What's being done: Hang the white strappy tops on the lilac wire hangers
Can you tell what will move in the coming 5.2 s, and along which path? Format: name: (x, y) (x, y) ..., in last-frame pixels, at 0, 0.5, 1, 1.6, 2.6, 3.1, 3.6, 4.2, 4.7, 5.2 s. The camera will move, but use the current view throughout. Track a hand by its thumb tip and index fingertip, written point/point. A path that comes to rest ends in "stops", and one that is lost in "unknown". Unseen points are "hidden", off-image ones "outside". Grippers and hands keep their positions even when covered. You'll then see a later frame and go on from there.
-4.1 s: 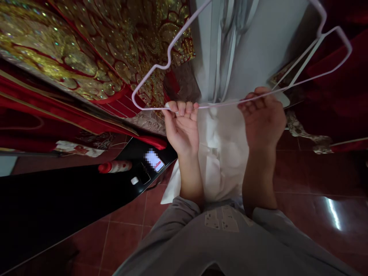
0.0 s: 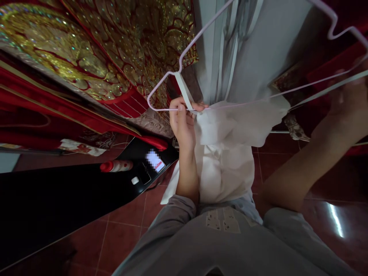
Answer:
lilac wire hanger: (259, 54) (249, 53) (252, 57) (256, 62) (262, 57) (256, 57) (254, 50) (255, 53) (254, 52) (255, 55)
white strappy top: (224, 150) (223, 149) (221, 152) (216, 152) (212, 152) (221, 153) (224, 153) (225, 153) (226, 150) (223, 154)
left hand: (179, 101)/(186, 105) (171, 98)/(183, 102) (172, 97)/(185, 102) (190, 113)/(193, 113) (157, 115)/(153, 104) (178, 104)/(188, 110) (180, 105)/(185, 110) (185, 101)/(187, 108) (184, 99)/(188, 107) (187, 101)/(191, 106)

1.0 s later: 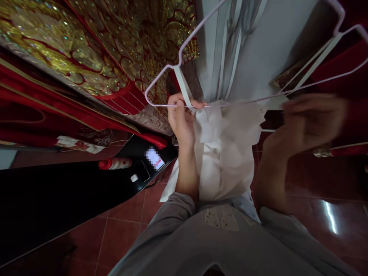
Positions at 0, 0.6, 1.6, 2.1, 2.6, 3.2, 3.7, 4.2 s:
lilac wire hanger: (256, 52) (261, 57) (266, 52) (261, 52) (259, 44) (260, 47) (259, 46) (260, 50)
white strappy top: (222, 150) (216, 151) (212, 151) (221, 152) (224, 151) (226, 152) (227, 148) (224, 153)
left hand: (172, 94)/(185, 99) (190, 110)/(194, 111) (156, 112)/(152, 100) (178, 101)/(188, 107) (180, 102)/(186, 107) (185, 98)/(187, 105) (184, 95)/(188, 104) (187, 98)/(192, 103)

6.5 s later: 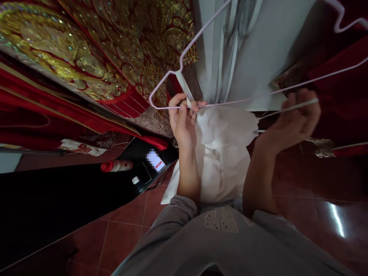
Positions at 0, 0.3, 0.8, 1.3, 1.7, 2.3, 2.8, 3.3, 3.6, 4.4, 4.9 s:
lilac wire hanger: (260, 52) (258, 49) (248, 50) (252, 54) (261, 51) (265, 51) (261, 53) (249, 55) (248, 53) (257, 51) (262, 49)
left hand: (179, 96)/(184, 97) (179, 94)/(184, 99) (174, 90)/(176, 96) (181, 91)/(182, 98) (184, 99)/(186, 101) (185, 107)/(182, 101) (164, 107)/(162, 100) (179, 99)/(187, 108) (182, 100)/(191, 110) (185, 99)/(193, 110) (189, 102)/(198, 111)
right hand: (296, 113)/(307, 98) (348, 76)/outside (309, 51)/(314, 45) unknown

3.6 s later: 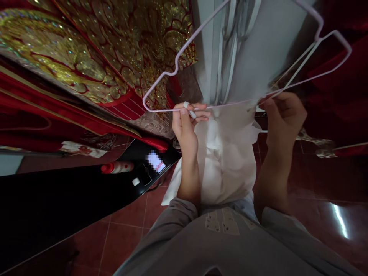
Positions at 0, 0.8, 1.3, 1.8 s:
lilac wire hanger: (247, 54) (256, 51) (262, 50) (268, 49)
left hand: (181, 101)/(191, 111) (184, 100)/(193, 111) (188, 103)/(197, 112) (155, 118)/(156, 109)

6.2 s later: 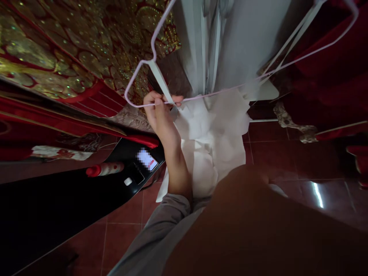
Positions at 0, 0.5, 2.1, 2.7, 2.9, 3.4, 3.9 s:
lilac wire hanger: (236, 44) (237, 34) (207, 34) (211, 29) (213, 28) (249, 26) (255, 25)
white strappy top: (213, 140) (215, 125) (204, 149) (212, 150) (213, 148) (213, 150) (204, 150)
left hand: (154, 95)/(160, 101) (159, 96)/(162, 101) (152, 85)/(164, 100) (149, 83)/(164, 100) (149, 81)/(164, 101) (171, 85)/(180, 99) (133, 99)/(130, 94)

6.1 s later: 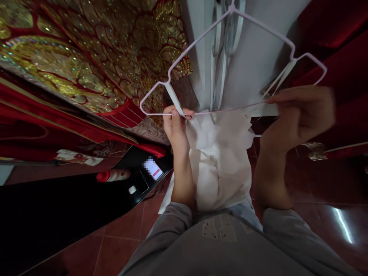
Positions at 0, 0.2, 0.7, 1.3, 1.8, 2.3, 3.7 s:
lilac wire hanger: (232, 65) (226, 67) (235, 66) (230, 66) (226, 67) (228, 69) (241, 68)
white strappy top: (219, 159) (217, 161) (217, 161) (211, 161) (216, 159) (217, 158) (208, 160)
left hand: (173, 106)/(179, 113) (175, 107)/(178, 113) (187, 124)/(191, 124) (163, 114)/(172, 111) (169, 111)/(178, 120) (169, 111)/(178, 120) (148, 123)/(147, 116)
right hand: (235, 102)/(237, 89) (215, 120)/(214, 106) (215, 124)/(209, 115) (214, 123)/(208, 115) (270, 105)/(275, 97) (263, 95)/(265, 97) (239, 104)/(235, 111)

